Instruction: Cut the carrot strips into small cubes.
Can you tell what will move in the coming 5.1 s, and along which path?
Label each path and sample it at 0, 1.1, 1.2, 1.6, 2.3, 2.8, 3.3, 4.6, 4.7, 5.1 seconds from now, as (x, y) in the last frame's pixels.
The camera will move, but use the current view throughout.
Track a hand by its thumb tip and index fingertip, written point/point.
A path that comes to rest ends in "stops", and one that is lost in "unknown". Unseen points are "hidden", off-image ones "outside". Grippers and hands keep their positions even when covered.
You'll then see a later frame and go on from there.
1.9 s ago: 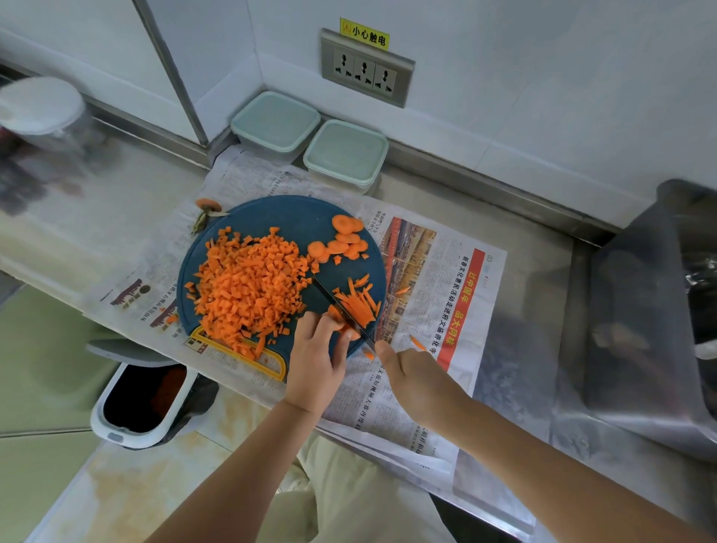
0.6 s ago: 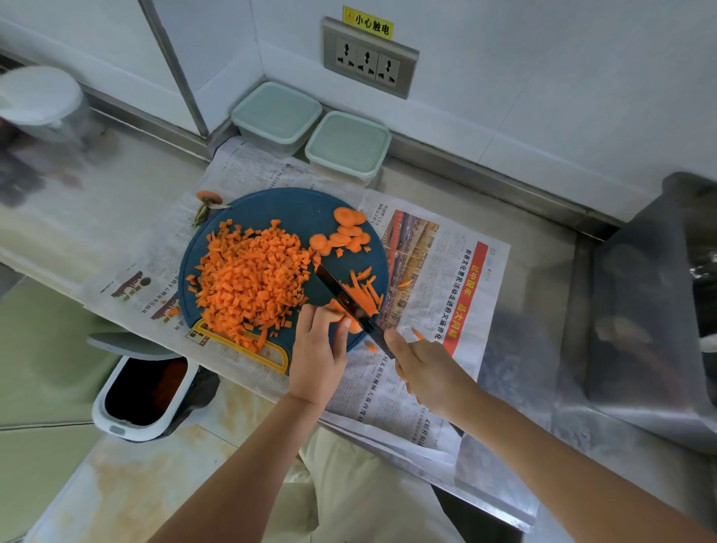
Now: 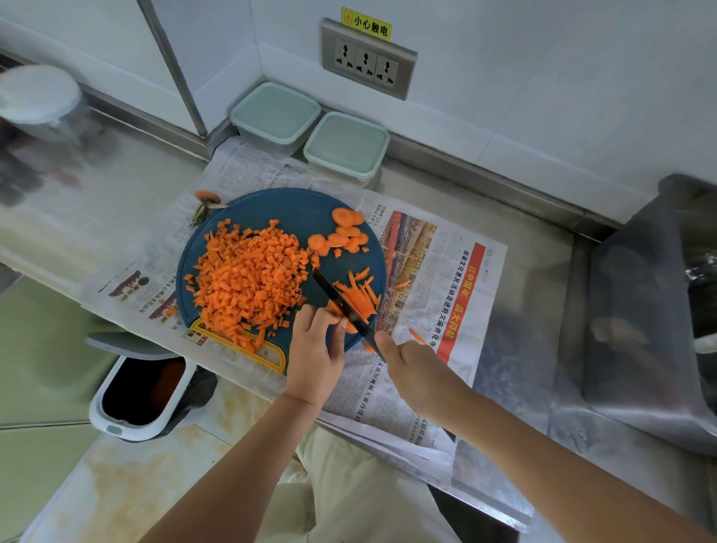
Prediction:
black kitchen knife: (365, 328) (364, 322) (367, 324) (362, 330) (357, 327) (349, 325) (348, 326) (379, 303) (385, 300) (421, 285)
left hand: (342, 320)/(340, 323) (339, 318)/(337, 323) (338, 318)/(337, 322) (336, 317)/(334, 323) (335, 318)/(334, 324) (335, 319)/(332, 325) (334, 319)/(331, 326) (365, 335)/(332, 307) (354, 331)/(328, 302) (336, 319)/(314, 294)
right hand: (376, 332)/(404, 378) (373, 319)/(389, 360) (377, 321)/(395, 365) (373, 331)/(397, 377) (369, 326)/(387, 370) (359, 324)/(380, 365) (361, 330)/(372, 360) (387, 296)/(407, 342) (393, 294)/(411, 339) (423, 278)/(438, 321)

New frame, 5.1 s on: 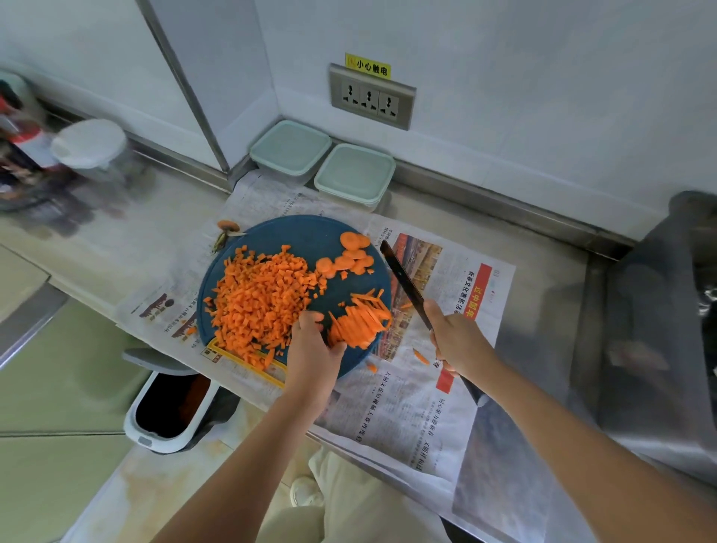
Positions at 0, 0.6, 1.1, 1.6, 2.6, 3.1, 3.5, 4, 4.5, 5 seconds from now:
black kitchen knife: (421, 307) (424, 312) (425, 310) (432, 310) (429, 311) (407, 337) (400, 342) (384, 340) (391, 322) (395, 324)
bunch of carrot strips: (358, 322) (361, 324) (356, 324) (360, 326) (362, 327) (353, 315) (349, 320) (348, 329) (344, 332) (349, 339)
left hand: (340, 340)/(320, 315) (375, 296)/(367, 289) (371, 280)/(361, 282) (386, 294)/(390, 292) (377, 341)/(383, 314) (369, 317)/(352, 302) (371, 342)/(338, 284) (361, 351)/(337, 299) (349, 307)/(335, 276) (367, 324)/(369, 312)
right hand: (424, 300)/(438, 343) (428, 309)/(440, 351) (430, 309)/(438, 348) (437, 309)/(444, 351) (435, 311)/(444, 353) (411, 333)/(424, 380) (405, 337)/(413, 387) (385, 337)/(395, 389) (394, 328)/(422, 364) (395, 331)/(432, 342)

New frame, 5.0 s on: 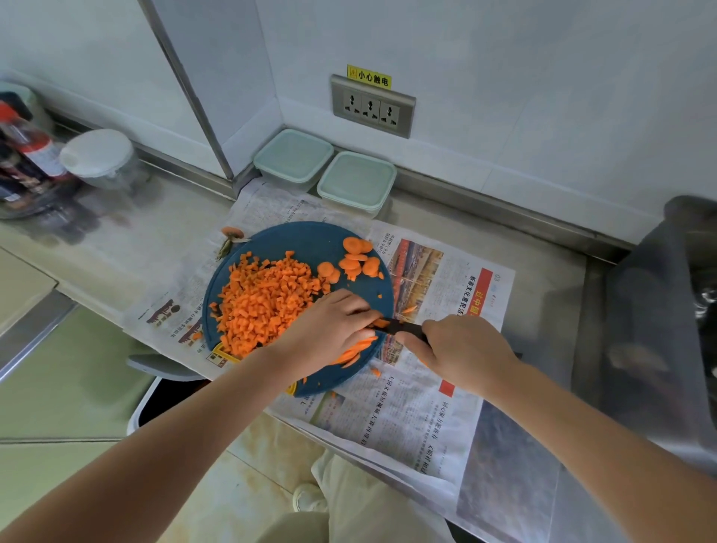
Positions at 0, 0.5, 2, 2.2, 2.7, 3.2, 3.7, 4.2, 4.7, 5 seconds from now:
black kitchen knife: (398, 328) (407, 328) (379, 353) (378, 352) (376, 342) (377, 355) (374, 354) (375, 349) (369, 356) (366, 358)
bunch of carrot strips: (353, 343) (349, 335) stops
left hand: (371, 328)/(372, 316) (337, 314)/(333, 311) (353, 335)/(335, 316) (351, 334)/(336, 315) (351, 332)/(341, 314) (351, 333)/(338, 314) (351, 333)/(340, 314) (351, 333)/(338, 313) (345, 336)/(327, 320) (343, 336)/(326, 322)
right hand: (398, 335)/(435, 345) (415, 331)/(442, 374) (385, 357)/(400, 402) (384, 356)/(394, 404) (383, 342)/(384, 383) (384, 359)/(396, 406) (382, 352)/(387, 394) (380, 337)/(383, 383) (375, 359)/(391, 406) (372, 355)/(379, 393)

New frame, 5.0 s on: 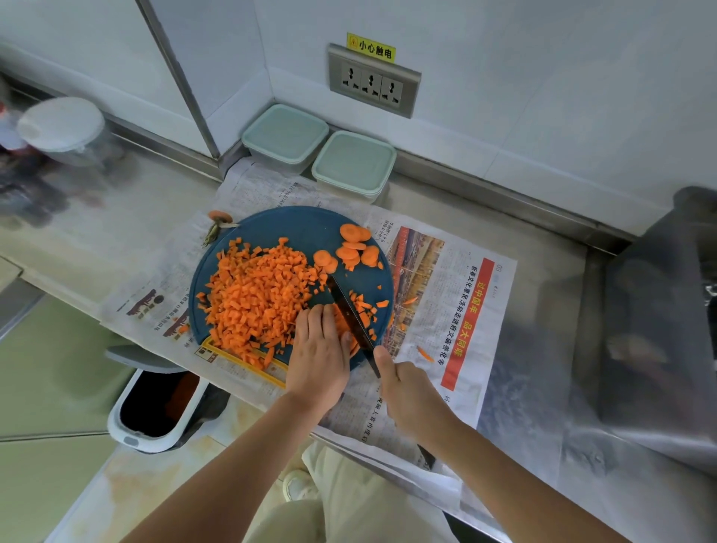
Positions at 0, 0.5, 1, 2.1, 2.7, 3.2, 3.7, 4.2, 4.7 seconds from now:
black kitchen knife: (369, 353) (358, 344) (368, 336) (352, 355) (356, 341) (357, 342) (362, 348) (356, 355) (354, 357)
left hand: (343, 329)/(324, 314) (345, 343)/(325, 314) (345, 326)/(325, 309) (338, 332)/(317, 330) (341, 348)/(311, 316) (328, 357)/(317, 358) (342, 337)/(310, 318) (339, 342)/(317, 321) (336, 341)/(322, 333)
right hand: (375, 349)/(384, 389) (373, 354)/(372, 365) (375, 325)/(388, 372) (354, 359)/(367, 398) (361, 336)/(377, 380) (361, 334)/(381, 382) (366, 347)/(386, 400) (363, 354)/(378, 403) (359, 365)/(363, 390)

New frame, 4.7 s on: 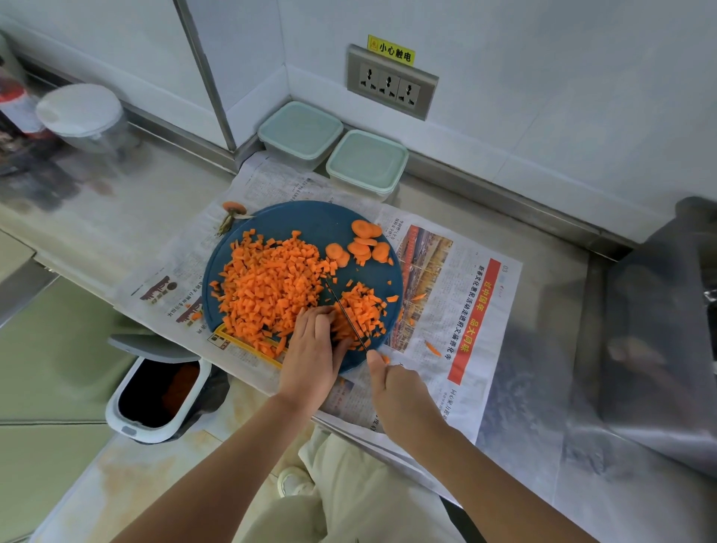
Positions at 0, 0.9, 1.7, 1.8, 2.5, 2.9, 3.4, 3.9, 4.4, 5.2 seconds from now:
black kitchen knife: (365, 348) (368, 344) (354, 347) (354, 346) (357, 349) (351, 361) (349, 353) (359, 355) (393, 334) (416, 299)
bunch of carrot strips: (355, 316) (354, 316) (357, 313) (356, 313) (354, 314) (355, 314) (355, 313) (358, 312) (356, 314) (311, 280)
left hand: (347, 333)/(334, 325) (338, 337)/(324, 318) (339, 334)/(329, 330) (337, 335)/(329, 332) (332, 343)/(323, 329) (334, 342)/(327, 337) (334, 341)/(329, 340) (334, 349)/(325, 330) (342, 324)/(331, 303) (325, 297)/(324, 292)
right hand: (370, 356)/(372, 381) (374, 348)/(385, 398) (363, 355)/(368, 387) (365, 356)/(370, 381) (361, 348)/(375, 395) (358, 365)/(369, 417) (352, 354)/(357, 401) (366, 357)/(373, 402) (398, 329)/(404, 379) (423, 293)/(429, 340)

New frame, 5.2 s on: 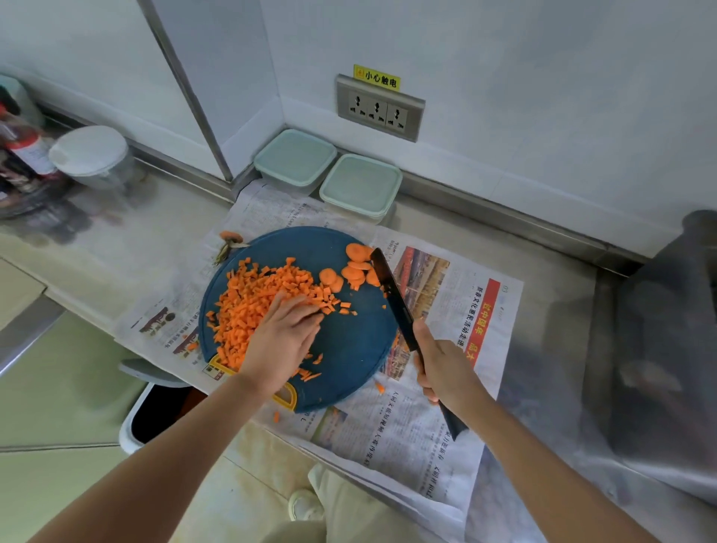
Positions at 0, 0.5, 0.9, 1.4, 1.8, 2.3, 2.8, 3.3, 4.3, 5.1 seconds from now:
black kitchen knife: (407, 327) (363, 357) (377, 327) (382, 329) (414, 299) (414, 265) (420, 276) (423, 276) (433, 281) (444, 291)
stack of round carrot slices: (358, 254) (358, 254) (358, 254) (358, 254) (358, 254) (358, 254) (361, 252) (362, 248) (362, 246) (333, 287)
left hand: (316, 325)/(317, 319) (341, 279)/(331, 244) (290, 281)/(288, 217) (345, 351)/(365, 292) (286, 295)/(312, 258) (351, 247)/(365, 228) (359, 252)/(364, 234) (368, 258)/(368, 247) (364, 242)/(364, 241) (334, 290)/(334, 285)
right hand: (413, 320)/(421, 369) (366, 331)/(375, 387) (378, 333)/(413, 367) (380, 331)/(399, 330) (414, 311)/(435, 333) (410, 279)/(423, 308) (414, 288)/(427, 319) (416, 288)/(428, 319) (425, 294)/(439, 326) (431, 303)/(446, 335)

